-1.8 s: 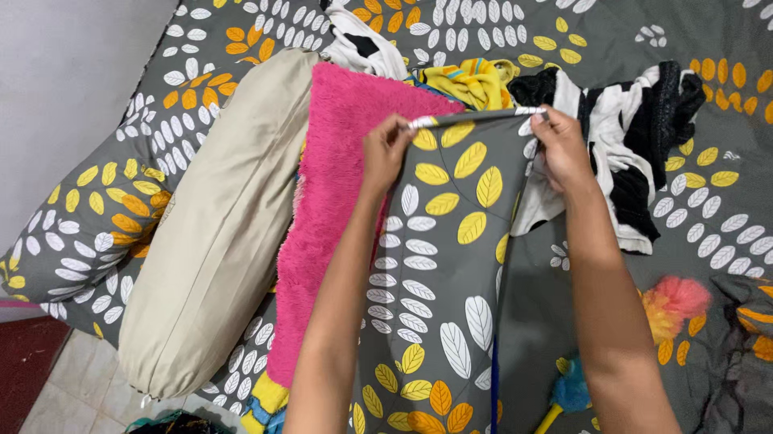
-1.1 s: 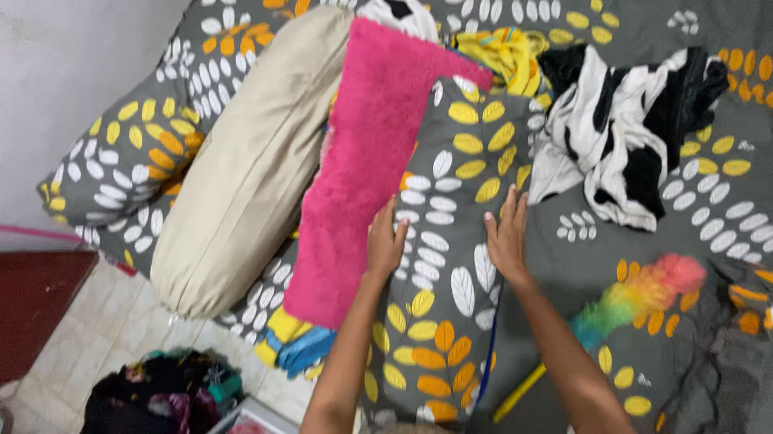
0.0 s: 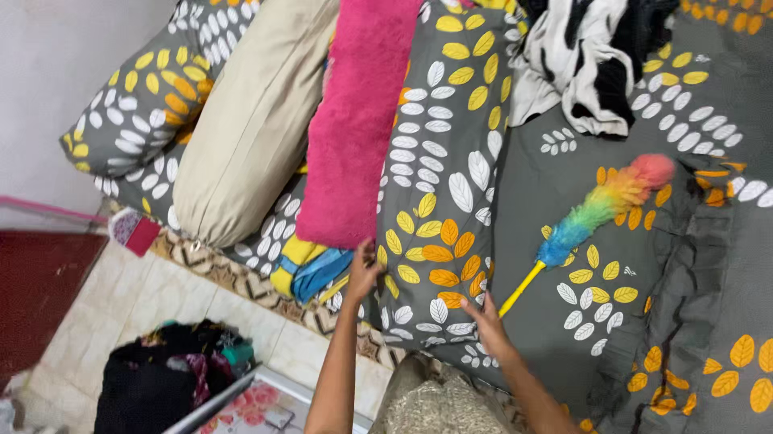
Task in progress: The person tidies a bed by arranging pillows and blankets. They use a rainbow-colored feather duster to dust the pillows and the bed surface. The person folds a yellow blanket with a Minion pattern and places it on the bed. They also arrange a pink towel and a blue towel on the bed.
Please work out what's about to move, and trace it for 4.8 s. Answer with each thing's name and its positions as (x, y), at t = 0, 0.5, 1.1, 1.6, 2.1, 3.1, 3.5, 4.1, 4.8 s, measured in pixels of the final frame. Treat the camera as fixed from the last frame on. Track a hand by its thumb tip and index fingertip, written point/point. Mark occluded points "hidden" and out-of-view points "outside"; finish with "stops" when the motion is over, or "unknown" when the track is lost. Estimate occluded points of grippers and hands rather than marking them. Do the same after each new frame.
gray leaf-print bolster: (444, 175) (461, 194) (752, 158) outside outside outside outside outside outside
left hand: (388, 264)/(373, 239) (435, 134)/(402, 124) (664, 57)/(661, 55) outside outside outside (767, 178)/(757, 175) (764, 194)/(739, 163) (654, 180)/(650, 151)
right hand: (463, 303)/(473, 285) (481, 320)/(488, 302) (671, 316)/(686, 300) outside outside outside outside outside (669, 179)/(685, 151)

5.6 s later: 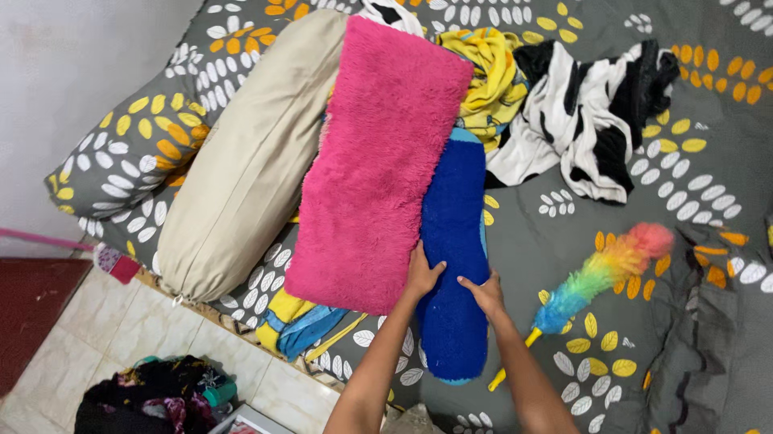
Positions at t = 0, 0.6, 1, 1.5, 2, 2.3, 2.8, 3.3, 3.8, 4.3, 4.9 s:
blue plush bolster: (453, 253) (554, 305) outside outside (556, 319) (511, 293) (536, 328) stops
pink fluffy pillow: (377, 166) (377, 166) (377, 166) (377, 166) (377, 166) (377, 166) (369, 173) (396, 227) (624, 385) outside outside
left hand: (444, 262)/(417, 238) (516, 267)/(493, 246) outside/(768, 338) (725, 365)/(690, 321) (503, 281)/(498, 249) (469, 293)/(475, 271) (324, 215)/(297, 204) (323, 205)/(348, 205) (514, 235)/(520, 234) outside outside
right hand: (459, 279)/(489, 267) (553, 336)/(582, 312) outside outside (536, 326)/(543, 313) (514, 309)/(539, 294) (391, 240)/(420, 223) (444, 272)/(442, 240) outside/(670, 422) outside outside

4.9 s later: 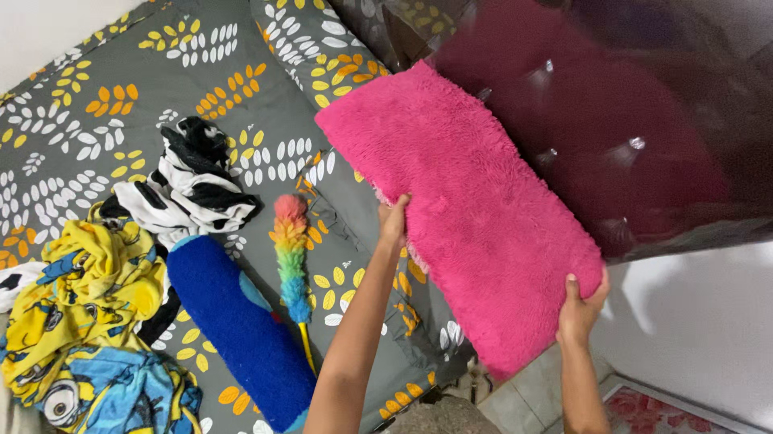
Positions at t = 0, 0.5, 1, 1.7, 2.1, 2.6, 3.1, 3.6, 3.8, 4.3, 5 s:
blue plush bolster: (242, 328) (242, 328) (242, 328) (255, 329) (253, 323) (414, 174) (530, 152) (532, 155) (532, 155) hidden hidden
pink fluffy pillow: (471, 211) (476, 211) (467, 216) (461, 240) (461, 240) (461, 240) (461, 240) (461, 240) (461, 240) (461, 240) hidden
left hand: (409, 194)/(400, 183) (448, 192)/(424, 159) (391, 229)/(383, 201) (273, 333)/(230, 338) (235, 303)/(265, 295) (381, 163)/(366, 151) (492, 151)/(446, 125) (505, 185)/(498, 144) (475, 200)/(463, 167) (305, 284)/(273, 272) outside
right hand: (570, 278)/(598, 264) (543, 253)/(576, 234) (463, 267)/(478, 234) (312, 386)/(331, 351) (303, 369)/(303, 338) (503, 282)/(522, 236) (586, 238)/(610, 197) (523, 230)/(534, 192) (496, 236)/(511, 200) (315, 324)/(305, 293) outside/(139, 414)

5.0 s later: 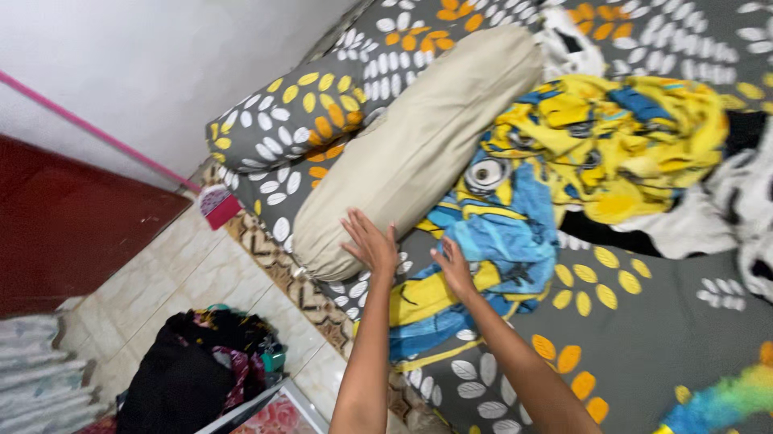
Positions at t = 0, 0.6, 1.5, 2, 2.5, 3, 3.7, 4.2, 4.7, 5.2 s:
beige bolster: (417, 151) (431, 155) (589, 295) (642, 340) (642, 349) (641, 344) (635, 352) (642, 355) (671, 374) (671, 374)
rainbow feather duster: (725, 404) (725, 404) (725, 404) (718, 416) (730, 410) outside outside outside outside outside
left hand: (392, 224)/(354, 210) (361, 232)/(360, 230) (517, 285)/(509, 276) (577, 386)/(546, 328) outside/(532, 384) outside/(530, 387) (573, 357)/(542, 315) (547, 351)/(523, 321) (552, 361)/(530, 327) (578, 374)/(558, 336)
right hand: (431, 250)/(440, 234) (421, 220)/(420, 218) (631, 410)/(637, 377) (622, 433)/outside (624, 429)/outside outside (760, 414)/(770, 409) (755, 431)/(760, 418) outside outside

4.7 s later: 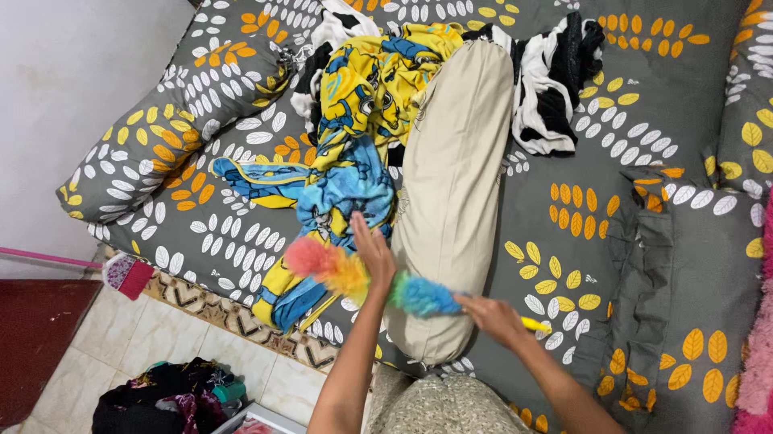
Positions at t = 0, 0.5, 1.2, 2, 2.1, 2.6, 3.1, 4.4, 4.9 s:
beige bolster: (453, 199) (453, 199) (442, 199) (447, 204) (464, 196) (721, 64) outside outside outside
rainbow feather duster: (380, 283) (395, 301) (498, 224) (582, 225) stops
left hand: (376, 228)/(358, 211) (403, 231)/(383, 210) (440, 221)/(452, 196) (424, 209)/(420, 198) (442, 195)/(437, 183) (676, 69)/(641, 40) outside (719, 186)/(707, 152) (517, 186)/(503, 154)
right hand: (465, 312)/(454, 297) (462, 330)/(452, 316) (496, 304)/(506, 291) (464, 289)/(484, 271) (490, 279)/(509, 261) (753, 165)/outside outside (758, 201)/outside (537, 212)/(544, 181)

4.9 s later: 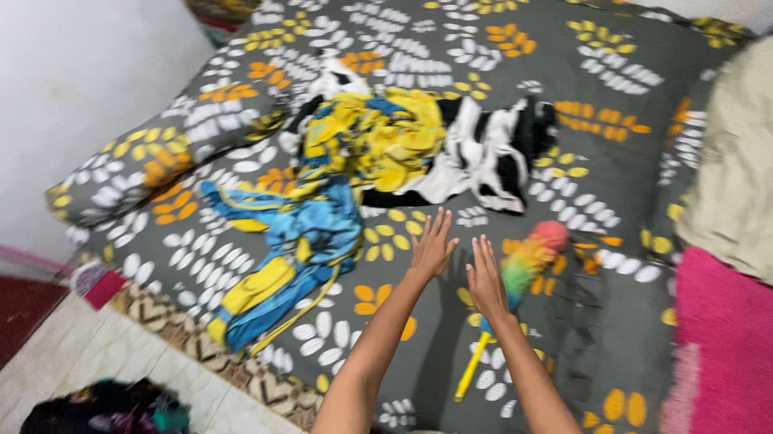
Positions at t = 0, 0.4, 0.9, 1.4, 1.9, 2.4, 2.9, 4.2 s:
gray leaf-print bolster: (169, 151) (169, 151) (169, 151) (169, 151) (169, 151) (189, 140) (191, 142) (279, 268)
left hand: (458, 241)/(449, 212) (337, 247)/(320, 220) (248, 247)/(229, 225) (226, 228)/(204, 204) (196, 213)/(174, 186) (164, 202)/(156, 176) (148, 193)/(149, 177) (262, 235)/(286, 244)
right hand: (470, 266)/(477, 239) (363, 252)/(368, 227) (272, 242)/(273, 217) (258, 221)/(263, 200) (223, 204)/(235, 186) (197, 199)/(215, 192) (183, 201)/(200, 200) (291, 310)/(305, 286)

